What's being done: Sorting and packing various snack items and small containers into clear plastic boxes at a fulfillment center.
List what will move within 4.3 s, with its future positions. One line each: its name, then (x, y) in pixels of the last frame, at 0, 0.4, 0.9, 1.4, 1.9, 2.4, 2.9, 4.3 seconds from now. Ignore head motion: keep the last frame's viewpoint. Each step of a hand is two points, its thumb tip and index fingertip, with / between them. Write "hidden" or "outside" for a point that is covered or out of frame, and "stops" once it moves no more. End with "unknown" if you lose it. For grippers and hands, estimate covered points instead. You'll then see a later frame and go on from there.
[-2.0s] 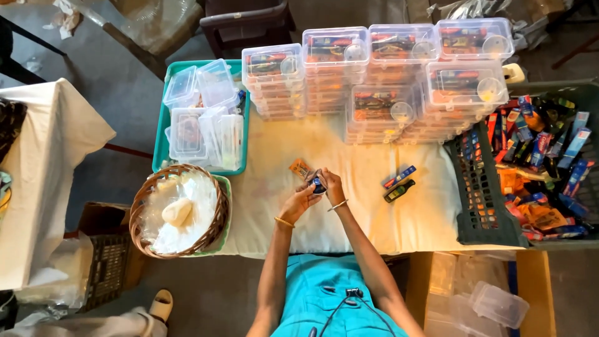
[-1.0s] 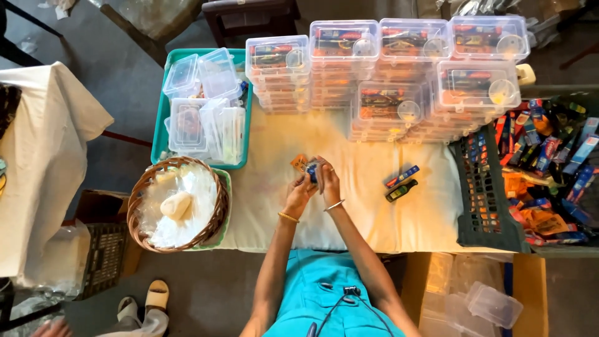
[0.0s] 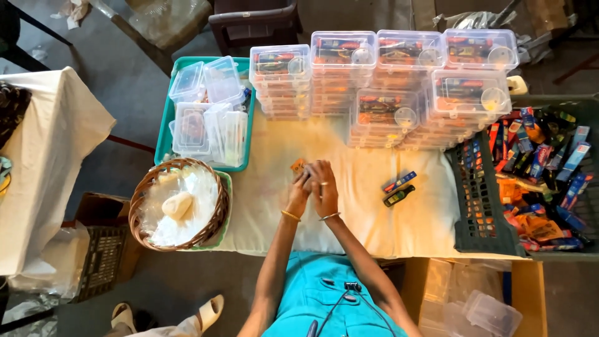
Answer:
small round blue and silver tin: (307, 176) (312, 178) (317, 180) (322, 182) (308, 170) stops
left hand: (306, 174)/(311, 166) (306, 171)/(316, 178) (291, 171)/(312, 168) (322, 189)/(318, 172) (299, 176)/(310, 171) (303, 172)/(315, 167) (309, 174)/(316, 169) (304, 173)/(312, 170)
right hand: (314, 179)/(316, 164) (313, 171)/(316, 166) (304, 175)/(306, 166) (333, 165)/(338, 164) (313, 175)/(312, 172) (313, 181)/(312, 168) (322, 171)/(320, 164) (316, 182)/(313, 175)

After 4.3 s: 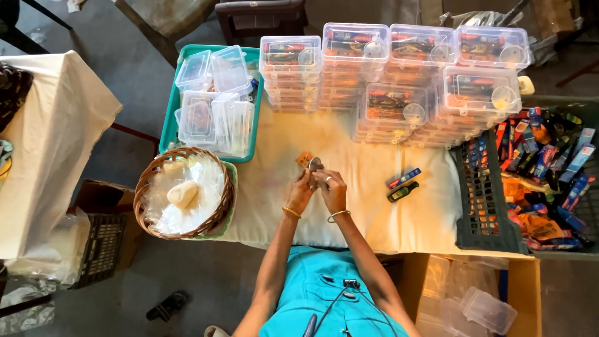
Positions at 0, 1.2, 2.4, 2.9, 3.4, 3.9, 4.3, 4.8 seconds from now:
small round blue and silver tin: (314, 166) (311, 180) (282, 174) stops
small dark bottle with green label: (402, 192) (402, 192) (398, 191) (352, 202) (303, 183) (310, 185) (317, 188) (309, 171)
small grey-brown wiping cloth: hidden hidden hidden (346, 194) (333, 195) (331, 190) (329, 186) (327, 181)
left hand: (306, 169)/(314, 166) (310, 173)/(322, 172) (291, 186)/(290, 184) (327, 200)/(327, 201) (295, 189)/(296, 175) (308, 178)/(311, 183) (317, 184)/(318, 185) (314, 178)/(316, 175)
right hand: (318, 178)/(315, 171) (314, 179)/(311, 172) (397, 180)/(407, 176) (349, 194)/(358, 192) (328, 190)/(341, 195) (327, 179)/(325, 167) (323, 179)/(326, 179) (321, 178)/(325, 174)

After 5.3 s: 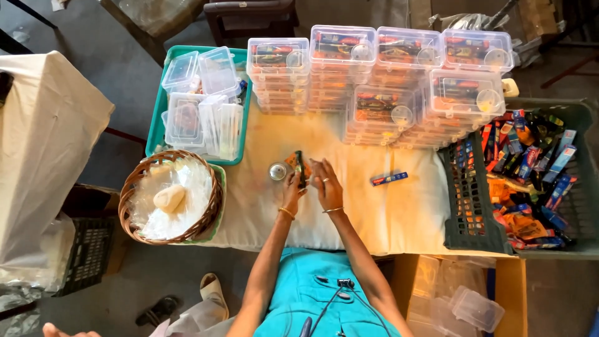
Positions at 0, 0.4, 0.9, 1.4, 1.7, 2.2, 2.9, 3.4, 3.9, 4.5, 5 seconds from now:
small dark bottle with green label: (299, 169) hidden hidden hidden hidden (314, 192) (305, 192) (300, 180) (292, 179) (314, 196) (312, 194)
small grey-brown wiping cloth: hidden hidden hidden hidden hidden (328, 181) (315, 184) (312, 184) (308, 183) hidden hidden
left hand: (298, 172)/(301, 172) (303, 174)/(304, 182) (307, 178)/(309, 177) (305, 175)/(309, 182) (304, 177)/(308, 190) (310, 185)/(309, 190) (297, 181)/(300, 189) (292, 174)/(299, 177) (300, 178)/(306, 179) (320, 193)/(324, 189) (303, 174)/(312, 189)
right hand: (316, 176)/(317, 161) (310, 179)/(309, 165) (318, 178)/(313, 165) (312, 180)/(310, 165) (306, 183)/(305, 175) (333, 174)/(331, 178) (315, 180)/(319, 183) (306, 184)/(313, 179) (310, 179)/(314, 179) (327, 171)/(338, 171) (306, 182)/(307, 172)

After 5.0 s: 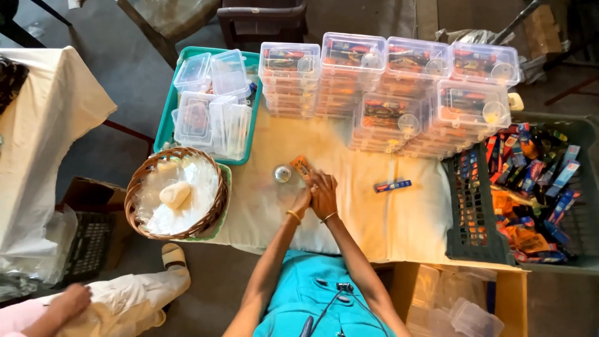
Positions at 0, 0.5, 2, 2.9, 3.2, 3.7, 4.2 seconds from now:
small dark bottle with green label: (317, 198) (315, 196) (310, 194) (315, 188) (320, 190) (321, 179) (303, 184)
left hand: (308, 178)/(317, 193) (317, 186)/(312, 194) (307, 184)/(313, 185) (300, 173)/(301, 169) (280, 172)/(288, 176) (314, 180)/(307, 172) (308, 186)/(314, 183)
right hand: (312, 186)/(313, 175) (321, 179)/(322, 188) (315, 182)/(315, 174) (327, 177)/(327, 183) (333, 179)/(332, 189) (336, 178)/(330, 180) (320, 190)/(319, 185)

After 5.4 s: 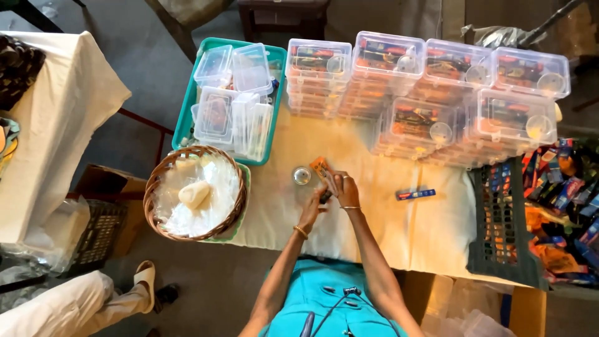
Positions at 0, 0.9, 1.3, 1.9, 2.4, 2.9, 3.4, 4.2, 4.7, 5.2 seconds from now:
small dark bottle with green label: (325, 195) (323, 192) (334, 187) (327, 177) (316, 170) (320, 174) (316, 180) (331, 193) (329, 175) (314, 171)
small grey-brown wiping cloth: (329, 181) (336, 178) (339, 177) hidden hidden hidden hidden hidden (340, 191) (330, 187)
left hand: (320, 190)/(329, 188) (322, 180)/(329, 183) (335, 184)/(336, 180) (315, 173)/(316, 169) (324, 178)/(325, 175) (316, 175)/(324, 177) (308, 168)/(322, 180) (330, 177)/(329, 176) (320, 167)/(323, 162) (320, 167)/(315, 162)
right hand: (336, 175)/(336, 174) (333, 176)/(342, 164) (349, 170)/(343, 179) (345, 173)/(342, 175) (334, 178)/(340, 173) (333, 175)/(334, 165) (328, 177)/(329, 161) (329, 185)/(332, 185) (341, 169)/(340, 185) (328, 173)/(332, 172)

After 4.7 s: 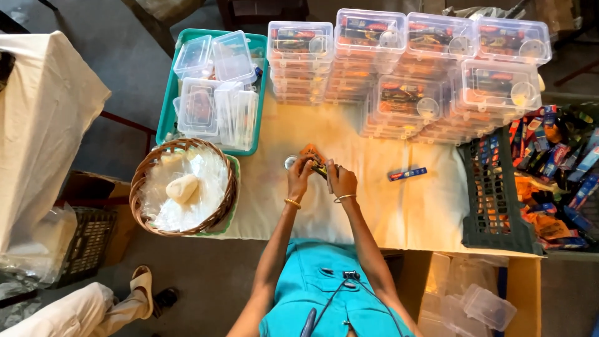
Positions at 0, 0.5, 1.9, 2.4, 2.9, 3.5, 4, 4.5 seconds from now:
small dark bottle with green label: (319, 168) (304, 165) hidden (326, 177) (325, 159) (323, 167) (320, 174) (310, 168)
small grey-brown wiping cloth: (330, 183) (321, 180) hidden (330, 168) (329, 174) (329, 176) stops
left hand: (310, 160)/(313, 156) (310, 161)/(305, 157) (320, 170)/(321, 169) (319, 179)/(327, 172) (314, 166)/(309, 156) (316, 170)/(316, 172) (320, 172)/(321, 167) (308, 161)/(309, 159)
right hand: (330, 161)/(331, 177) (318, 166)/(322, 165) (322, 167)/(325, 158) (338, 156)/(334, 171) (338, 159)/(335, 158) (321, 171)/(323, 160) (334, 161)/(333, 177) (327, 170)/(335, 167)

